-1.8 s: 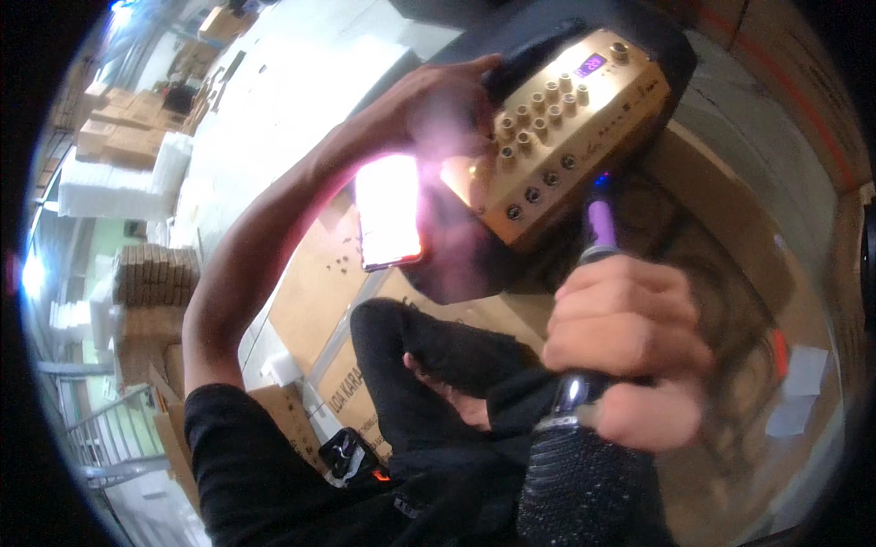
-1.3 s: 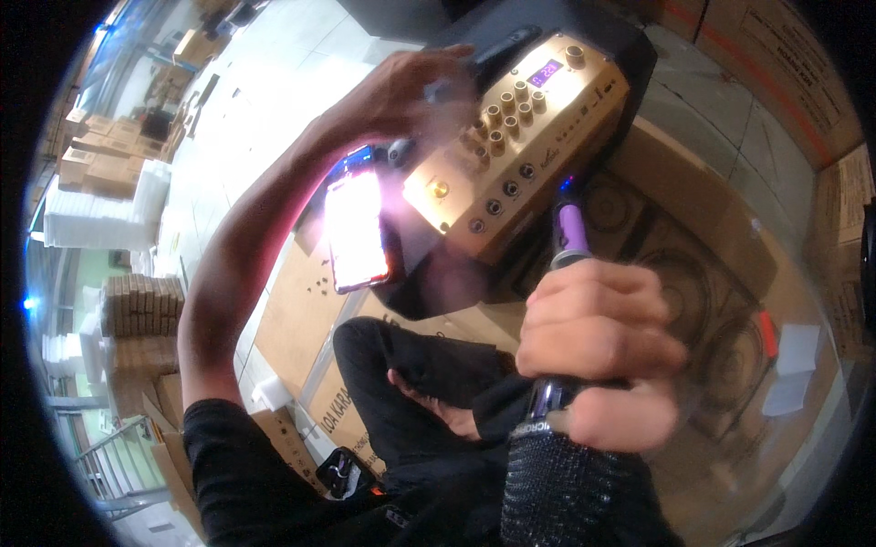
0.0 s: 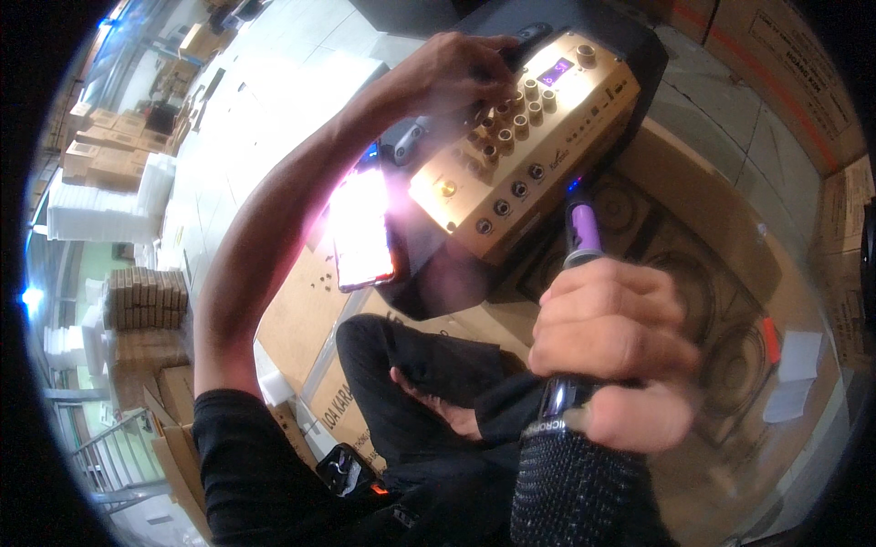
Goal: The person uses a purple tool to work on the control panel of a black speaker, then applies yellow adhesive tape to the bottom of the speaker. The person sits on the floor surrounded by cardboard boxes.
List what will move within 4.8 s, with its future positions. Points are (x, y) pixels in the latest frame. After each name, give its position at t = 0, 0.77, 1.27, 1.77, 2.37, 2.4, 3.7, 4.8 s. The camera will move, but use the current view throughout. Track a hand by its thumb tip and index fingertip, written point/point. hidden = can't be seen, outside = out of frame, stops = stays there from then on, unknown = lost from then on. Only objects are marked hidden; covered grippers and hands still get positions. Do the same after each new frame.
black and purple wireless microphone: (576, 369) (567, 363) (568, 363) (562, 361) (561, 368) (563, 367) (602, 347) (579, 353)
left hand: (499, 89)/(505, 86) (488, 105)/(489, 99) (493, 103)/(491, 98) (495, 105)/(496, 95) (494, 104)/(496, 94) (493, 104)/(495, 94) (582, 63)/(576, 45) (578, 62)/(572, 47)
right hand: (535, 407)/(597, 406) (536, 413)/(583, 413) (536, 415)/(583, 410) (526, 412)/(577, 403) (527, 417)/(577, 408) (530, 418)/(579, 408) (563, 401)/(624, 389) (549, 406)/(585, 395)

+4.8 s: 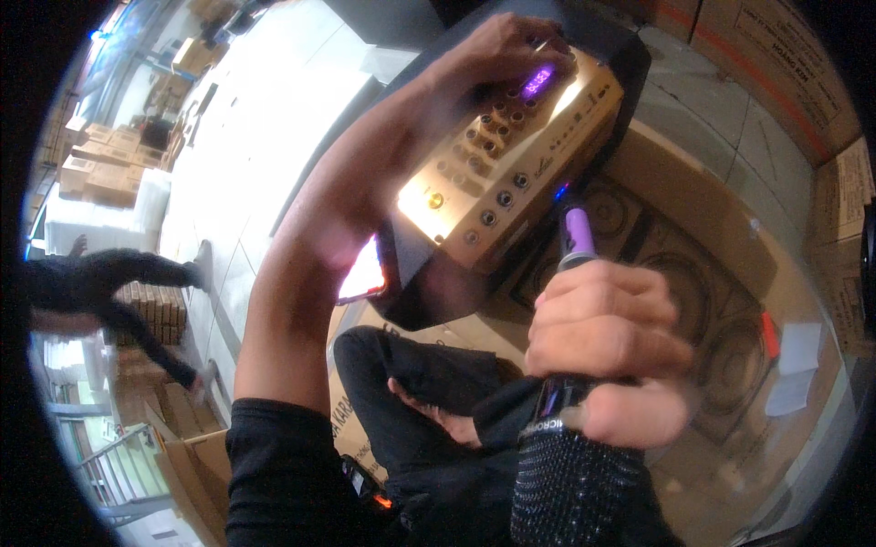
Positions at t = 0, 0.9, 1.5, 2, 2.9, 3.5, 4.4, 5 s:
black and purple wireless microphone: (572, 369) (531, 382) (515, 390) (521, 385) (543, 381) (565, 390) outside outside
smartphone with lit screen: (363, 268) (363, 268) (363, 268) (363, 268) (363, 268) (363, 268) (363, 268) (323, 239)
left hand: (567, 67)/(560, 53) (564, 69)/(557, 54) (518, 63)/(518, 39) (515, 59)/(520, 41) (515, 56)/(521, 40) (514, 59)/(515, 39) (362, 109)/(327, 72) (374, 230)/(304, 198)
right hand: (544, 422)/(578, 413) (508, 437)/(538, 429) (481, 439)/(531, 448) (487, 440)/(530, 438) (520, 432)/(554, 424) (527, 438)/(573, 432) outside unknown

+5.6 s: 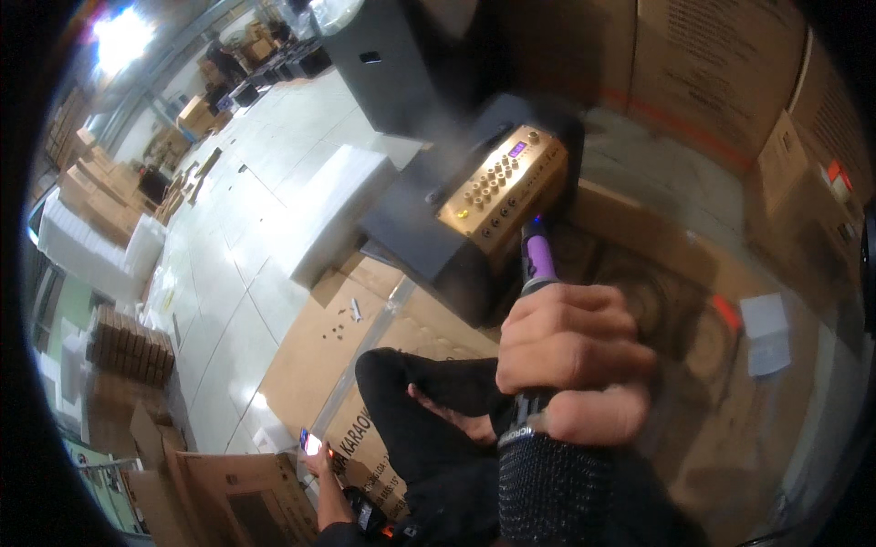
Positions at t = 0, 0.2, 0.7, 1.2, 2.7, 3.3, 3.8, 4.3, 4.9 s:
black and purple wireless microphone: (543, 380) (553, 363) (654, 411) outside (689, 312) (546, 228) (498, 111) (500, 76) (514, 90)
smartphone with lit screen: (312, 444) (321, 460) stops
left hand: (327, 441)/(300, 456) (339, 457)/(312, 470) (327, 353)/(289, 350) (451, 208)/(422, 183) (382, 188)/(355, 179) (401, 199)/(365, 187) (405, 205)/(371, 201) (406, 204)/(378, 200) (367, 223)/(365, 236)
right hand: (502, 423)/(551, 405) (512, 407)/(560, 387) (607, 451)/(653, 435) outside (686, 328)/(672, 327) (543, 259)/(561, 229) (478, 139)/(507, 104) (427, 127)/(477, 65) (429, 152)/(512, 82)

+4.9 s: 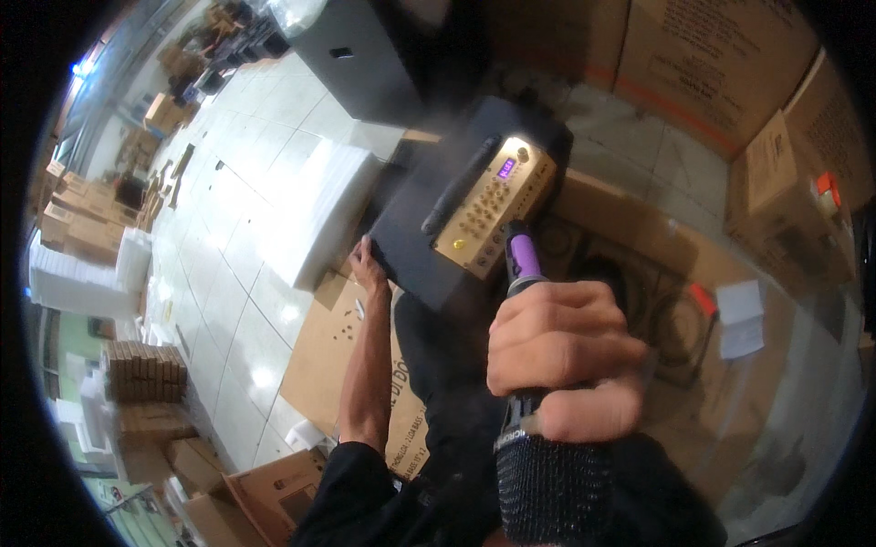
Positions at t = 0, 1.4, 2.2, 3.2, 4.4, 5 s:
black and purple wireless microphone: (537, 377) (563, 374) (550, 372) (588, 345) (597, 240) (587, 252)
left hand: (364, 236)/(362, 243) (379, 232)/(376, 241) (385, 234)/(380, 243) (380, 235)/(377, 245) (372, 241)/(365, 251) (376, 241)/(371, 246)
right hand: (489, 423)/(536, 409) (519, 408)/(563, 387) (494, 453)/(555, 392) (553, 391)/(598, 371) (573, 260)/(601, 253) (559, 278)/(593, 261)

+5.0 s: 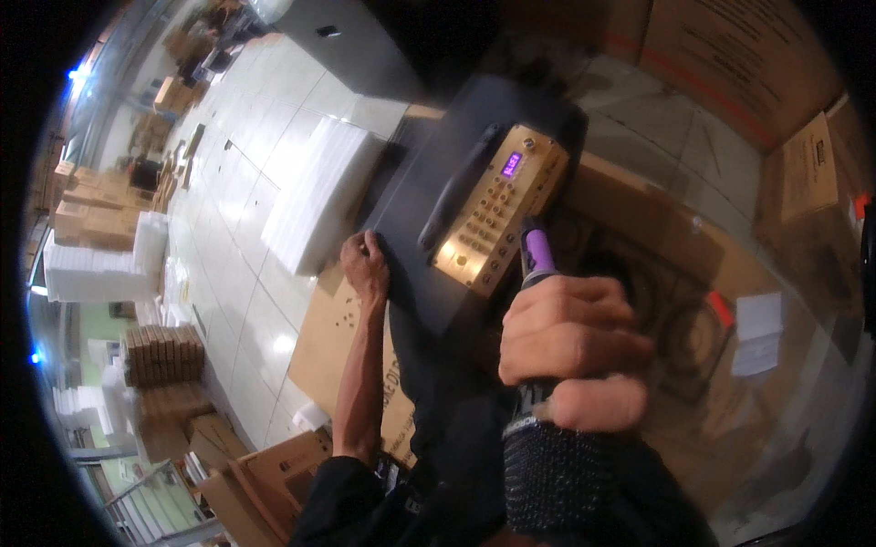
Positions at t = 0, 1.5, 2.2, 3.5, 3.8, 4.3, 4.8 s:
black and purple wireless microphone: (546, 372) (558, 324) (546, 323) (509, 329) (497, 333) stops
left hand: (368, 232)/(365, 236) (533, 162)/(527, 136) (534, 156)/(526, 137) (478, 219)/(473, 198) (470, 245)/(466, 225) (475, 240)/(470, 227) (474, 238)/(471, 225)
right hand: (498, 403)/(547, 397) (515, 367)/(559, 340) (501, 359)/(547, 344) (481, 370)/(514, 343) (467, 371)/(505, 352) (469, 376)/(498, 350) (475, 382)/(502, 351)

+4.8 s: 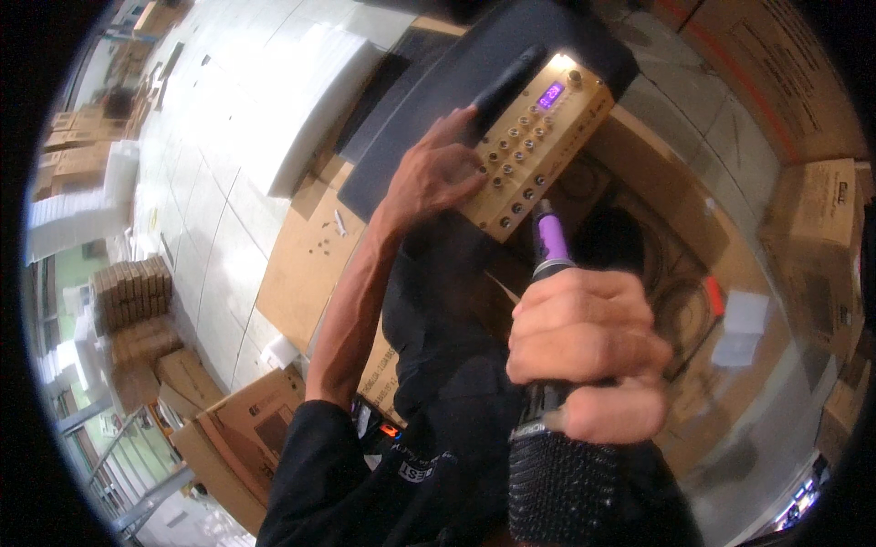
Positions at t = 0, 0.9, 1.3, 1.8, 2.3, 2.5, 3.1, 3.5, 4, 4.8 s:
black and purple wireless microphone: (556, 369) (608, 389) (602, 423) (604, 472) (589, 507) (578, 520) (588, 530) (602, 521) (592, 498) (597, 502)
right hand: (511, 422)/(566, 410) (549, 436)/(612, 422) (534, 463)/(608, 471) (529, 499)/(607, 519) (509, 525)/outside (504, 534)/outside outside (525, 542)/outside (528, 520)/(575, 538) (524, 519)/(596, 536)

